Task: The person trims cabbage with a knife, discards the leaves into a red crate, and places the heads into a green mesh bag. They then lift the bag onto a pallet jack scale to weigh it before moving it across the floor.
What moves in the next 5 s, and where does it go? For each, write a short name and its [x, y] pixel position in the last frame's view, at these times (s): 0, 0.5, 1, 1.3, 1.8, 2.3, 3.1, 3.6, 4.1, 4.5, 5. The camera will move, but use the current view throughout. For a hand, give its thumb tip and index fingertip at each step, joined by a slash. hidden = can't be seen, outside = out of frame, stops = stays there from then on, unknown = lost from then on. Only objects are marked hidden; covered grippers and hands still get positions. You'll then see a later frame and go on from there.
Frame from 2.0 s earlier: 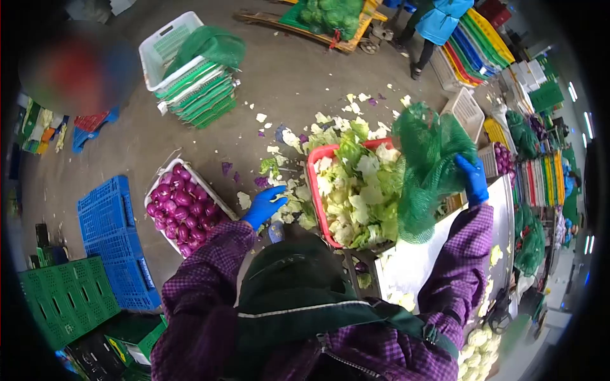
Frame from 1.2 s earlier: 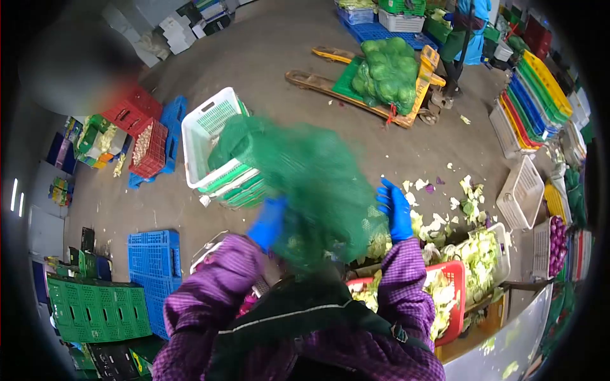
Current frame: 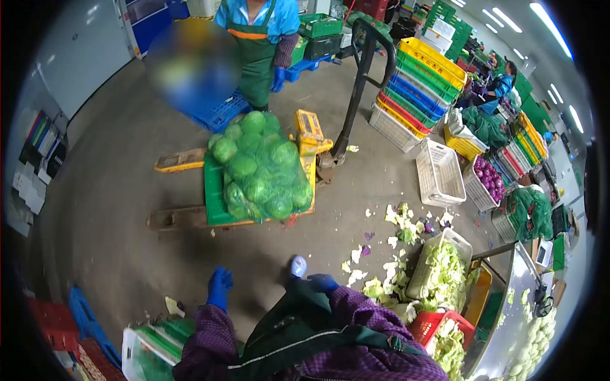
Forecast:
large green mesh bag of cabbages: [260, 167] [260, 167] [260, 167] [259, 168] [256, 155] [218, 146] [222, 218] [223, 266] [233, 318] [279, 332] [364, 344]
left hand: [216, 270]/[220, 268] [256, 215]/[258, 219] [259, 215]/[263, 217] [259, 224]/[262, 224] [232, 199]/[238, 196] [188, 200]/[191, 193] [203, 276]/[204, 280] [220, 329]/[223, 330] outside/[256, 379] outside outside
right hand: [307, 282]/[305, 279] [300, 224]/[299, 230] [296, 212]/[291, 213] [293, 210]/[287, 209] [281, 216]/[279, 215] [245, 213]/[243, 211] [264, 267]/[262, 272] [276, 324]/[276, 315] [297, 367]/[299, 358] [323, 361]/[323, 359] [371, 375]/[366, 376]

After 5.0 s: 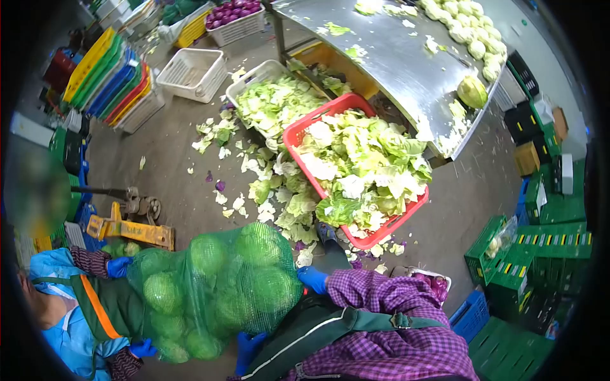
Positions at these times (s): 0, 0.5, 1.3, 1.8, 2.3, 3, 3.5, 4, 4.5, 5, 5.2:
large green mesh bag of cabbages: [214, 291] [248, 224] [327, 54] [365, 13] [365, 13] [365, 13] [365, 13] [365, 13] hidden hidden hidden
left hand: [265, 334]/[262, 330] [311, 276]/[312, 280] [483, 57]/[479, 61] [412, 82]/[407, 75] [276, 288]/[273, 288] [247, 365]/[247, 362] [182, 370]/[183, 366] [146, 363]/[149, 362] [110, 303]/[112, 304] [102, 255]/[105, 255] [110, 252]/[113, 251]
right hand: [295, 276]/[296, 280] [343, 223]/[338, 228] [458, 84]/[454, 81] [406, 91]/[411, 79] [329, 225]/[321, 224] [218, 349]/[219, 350] [181, 334]/[183, 332] [131, 311]/[134, 312] [136, 320]/[138, 319] [124, 332]/[126, 332] [131, 337]/[134, 338]

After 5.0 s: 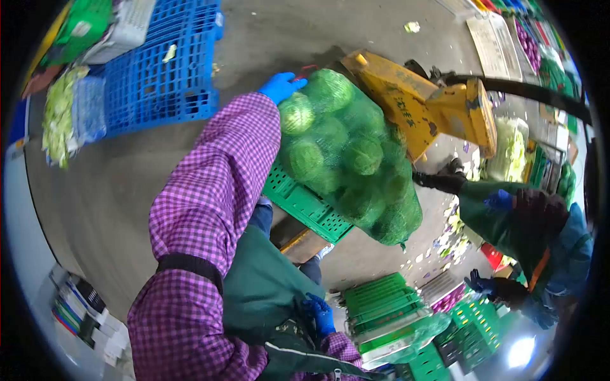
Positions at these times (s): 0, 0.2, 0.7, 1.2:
left hand: [304, 83]/[294, 80] [305, 83]/[304, 84] [293, 104]/[296, 109] [289, 113]/[289, 116]
right hand: [311, 302]/[307, 297] [299, 300]/[293, 297] [297, 296]/[292, 292] [295, 299]/[288, 293]

